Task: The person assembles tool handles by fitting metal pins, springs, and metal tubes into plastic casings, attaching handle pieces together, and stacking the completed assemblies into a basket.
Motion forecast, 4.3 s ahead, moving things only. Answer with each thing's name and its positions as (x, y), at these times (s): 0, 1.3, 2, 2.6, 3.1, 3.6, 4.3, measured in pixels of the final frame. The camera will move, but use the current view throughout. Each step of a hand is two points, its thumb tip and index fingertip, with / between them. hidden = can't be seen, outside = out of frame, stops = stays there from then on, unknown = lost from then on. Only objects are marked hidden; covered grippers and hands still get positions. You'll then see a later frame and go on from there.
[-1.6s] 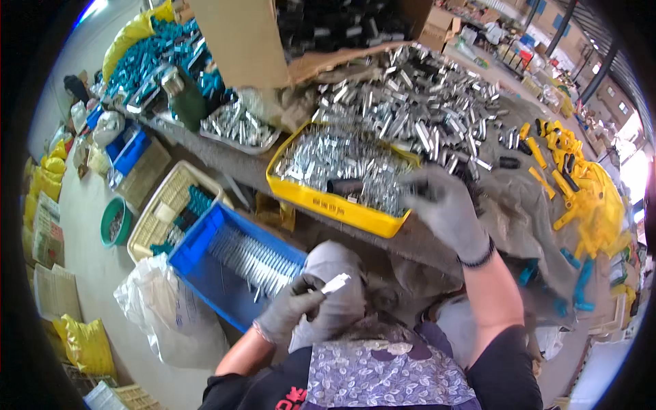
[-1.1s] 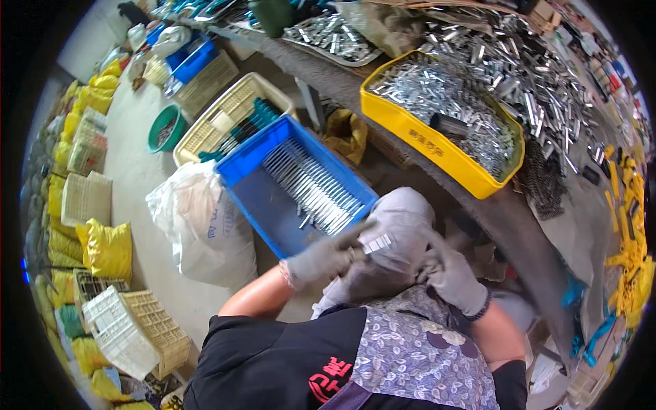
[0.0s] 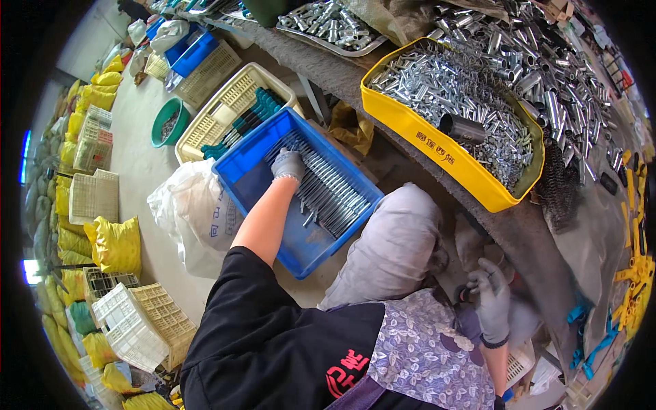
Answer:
slotted metal tube: hidden (394, 224) (461, 311) (456, 315) (475, 309) (470, 296) (464, 292)
metal rod: hidden (411, 260) (486, 317) (478, 319) (491, 312) (485, 296) (492, 290)
yellow plastic casing: hidden hidden hidden hidden hidden (632, 284) (542, 311)
left hand: (295, 163)/(294, 158) (381, 266)/(382, 258) (449, 317)/(454, 298) (437, 321)/(446, 303) (459, 315)/(461, 301) (454, 300)/(459, 288) (462, 280)/(457, 283)
right hand: (481, 276)/(480, 263) (421, 275)/(426, 245) (495, 318)/(498, 315) (488, 322)/(484, 318) (499, 312)/(495, 307) (617, 288)/(618, 284) (550, 319)/(555, 307)

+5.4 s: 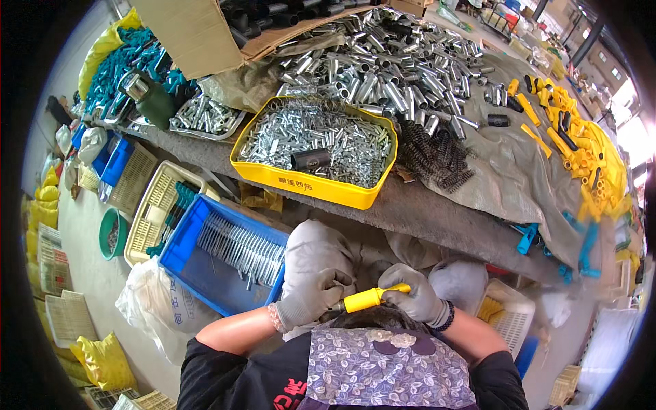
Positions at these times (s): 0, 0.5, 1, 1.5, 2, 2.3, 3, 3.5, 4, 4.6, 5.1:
slotted metal tube: (337, 306) (329, 307) (321, 308) (311, 308) hidden hidden hidden (308, 308) (312, 297) (313, 299) (311, 308)
yellow plastic casing: (372, 297) (352, 297) (344, 275) (339, 269) (332, 275) (334, 274) (335, 285) (324, 258) (320, 242) (320, 242) (322, 258)
small metal pin: hidden hidden hidden (370, 111) (342, 268) hidden hidden hidden hidden hidden hidden
left hand: (344, 291)/(349, 285) (344, 294)/(354, 287) (343, 281)/(348, 293) (338, 275)/(344, 275) (335, 279)/(344, 273) (339, 282)/(346, 276) (335, 297)/(344, 279) (314, 271)/(320, 242) (313, 249)/(324, 229) (305, 247)/(326, 228) (323, 277)/(336, 251)
right hand: (384, 296)/(385, 289) (358, 294)/(356, 282) (377, 136)/(374, 132) (387, 134)/(379, 121) (350, 266)/(345, 247) (353, 278)/(341, 262) (344, 289)/(334, 269) (356, 157)/(357, 150) (357, 156)/(357, 150) (338, 251)/(339, 243) (321, 274)/(326, 256)

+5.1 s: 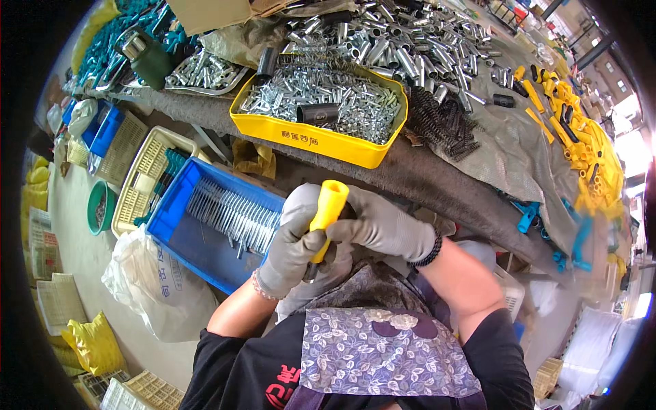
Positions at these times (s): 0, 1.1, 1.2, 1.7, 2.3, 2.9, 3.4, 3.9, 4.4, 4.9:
slotted metal tube: (311, 273) (305, 268) (305, 269) (311, 266) (314, 273) (302, 261) (294, 269) hidden hidden hidden
yellow plastic casing: (325, 217) (306, 203) (308, 203) (315, 202) (319, 208) (283, 198) (272, 215) (334, 238) (343, 242) (348, 235)
smooth black sleeve: (318, 114) (318, 114) (318, 114) (318, 114) (318, 114) (318, 114) (303, 116) (370, 221) (357, 220) (357, 219)
small metal pin: hidden (337, 184) (324, 203) hidden hidden hidden hidden hidden hidden hidden
left hand: (327, 236)/(338, 211) (280, 193)/(320, 201) (275, 200)/(321, 203) (285, 196)/(325, 212) (295, 197)/(336, 220) (257, 199)/(302, 190) (254, 211)/(282, 208) (331, 246)/(341, 236) (331, 236)/(362, 225) (350, 231)/(351, 232)
right hand: (325, 233)/(328, 216) (341, 191)/(340, 180) (331, 208)/(330, 197) (373, 101)/(368, 99) (333, 221)/(334, 209) (308, 247)/(302, 244) (323, 113)/(308, 88) (380, 234)/(357, 190) (364, 235)/(357, 194) (475, 119)/(479, 113)

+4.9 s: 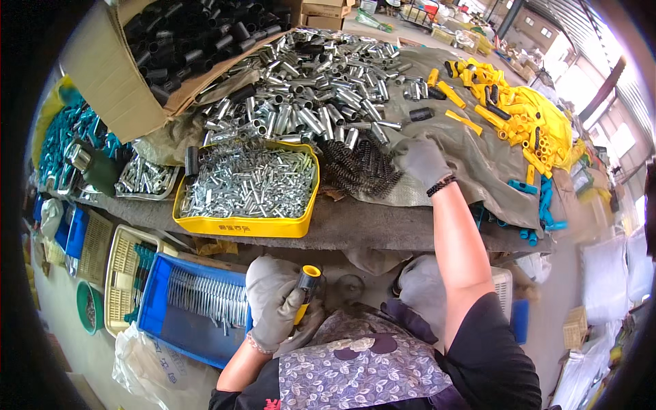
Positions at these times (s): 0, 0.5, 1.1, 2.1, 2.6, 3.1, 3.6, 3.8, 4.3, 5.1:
yellow plastic casing: (303, 298) (323, 288) (270, 283) (312, 276) (336, 275) (354, 328) (348, 346) (345, 350) (349, 344) (356, 340)
smooth black sleeve: (306, 283) (338, 281) (272, 270) (321, 263) (348, 261) (378, 322) (375, 344) (373, 347) (378, 339) (380, 343)
smooth black sleeve: (242, 93) (242, 93) (241, 92) (362, 148) stops
yellow and black pistol grip: hidden hidden hidden (499, 92) (494, 113) (439, 300) (415, 302) (423, 309) (431, 314) (412, 303)
dark coil spring: (395, 159) (361, 272) hidden (326, 247) (352, 243) hidden hidden hidden hidden hidden
left hand: (301, 296)/(308, 293) (336, 295)/(333, 267) (274, 284)/(280, 262) (309, 271)/(309, 264) (340, 270)/(329, 252) (365, 331)/(366, 299) (370, 352)/(370, 323) (372, 356)/(374, 322) (376, 347)/(377, 316) (383, 347)/(387, 313)
right hand: (397, 147)/(400, 139) (373, 274)/(362, 265) (253, 87)/(257, 81) (488, 101)/(487, 92) (495, 130)/(494, 118) (439, 298)/(428, 270) (430, 319)/(431, 277) (440, 324)/(428, 305) (437, 314)/(433, 299) (460, 290)/(436, 273)

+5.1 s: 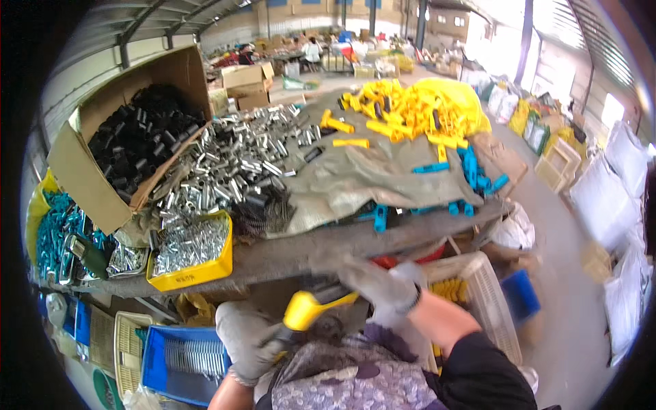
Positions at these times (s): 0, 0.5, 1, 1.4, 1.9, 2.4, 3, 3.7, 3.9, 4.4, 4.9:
slotted metal tube: hidden hidden hidden (218, 313) (209, 309) (200, 301) (197, 295) (187, 306) (181, 308) (199, 310) (259, 349)
yellow plastic casing: (298, 353) (309, 355) (274, 336) (195, 325) (188, 317) (180, 310) (175, 300) (167, 317) (164, 323) (184, 327) (235, 361)
smooth black sleeve: (281, 335) (323, 331) (284, 327) (172, 335) (166, 325) (159, 316) (153, 302) (148, 326) (147, 335) (170, 343) (212, 372)
yellow and black pistol grip: (316, 302) (330, 294) (293, 290) (151, 341) (148, 329) (141, 320) (136, 300) (128, 328) (128, 344) (154, 358) (191, 383)
short metal tube: hidden hidden hidden hidden hidden hidden hidden hidden hidden (234, 284) (295, 341)
left hand: (294, 343)/(300, 317) (315, 343)/(324, 333) (289, 338)/(284, 314) (187, 329)/(201, 317) (179, 318)/(189, 310) (169, 312)/(184, 302) (164, 302)/(180, 292) (161, 320)/(178, 317) (159, 329)/(169, 313) (178, 328)/(189, 309) (238, 359)/(251, 355)
right hand: (339, 275)/(314, 268) (305, 267)/(297, 274) (272, 288)/(256, 269) (284, 144)/(287, 140) (321, 156)/(320, 157) (333, 132)/(335, 131) (274, 119)/(272, 121) (212, 164)/(212, 155) (221, 155)/(220, 150) (241, 279)/(235, 274) (311, 339)/(306, 335)

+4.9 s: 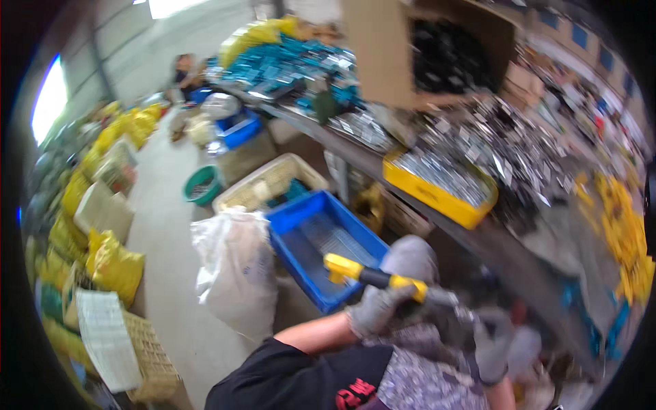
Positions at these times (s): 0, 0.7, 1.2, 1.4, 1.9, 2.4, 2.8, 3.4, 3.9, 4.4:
slotted metal tube: (440, 297) (458, 310) (462, 303) (448, 292) (443, 306) (450, 306) (469, 296) (463, 302) hidden hidden
yellow plastic casing: (408, 288) (433, 297) (435, 293) (421, 284) (426, 295) (435, 296) (454, 288) (472, 307) (465, 312) hidden
smooth black sleeve: (375, 278) (408, 283) (410, 281) (396, 275) (403, 279) (413, 281) (433, 273) (484, 311) (477, 314) hidden
yellow and black pistol grip: (342, 268) (384, 271) (385, 272) (373, 267) (381, 263) (392, 266) (411, 258) (503, 326) (493, 326) hidden
ribbed black sleeve: hidden (512, 340) (509, 303) (496, 295) (479, 311) (487, 308) (505, 292) hidden hidden hidden
short metal tube: (466, 316) (482, 320) hidden hidden hidden (482, 323) (496, 312) hidden hidden hidden
left hand: (416, 289)/(424, 295) (437, 296)/(446, 293) (441, 290)/(450, 289) (425, 281)/(437, 281) (431, 294)/(439, 298) (441, 294)/(447, 292) (464, 287)/(463, 287) (460, 301)/(466, 288) (457, 291)/(452, 273) (452, 333)/(454, 324)
right hand: (477, 325)/(481, 319) (508, 319)/(489, 311) (527, 293)/(516, 287) (473, 308)/(486, 291) (469, 326)/(468, 318) (472, 327)/(491, 303) (478, 322)/(495, 296) (498, 316)/(494, 318) (488, 313)/(482, 318) (460, 338)/(461, 339)

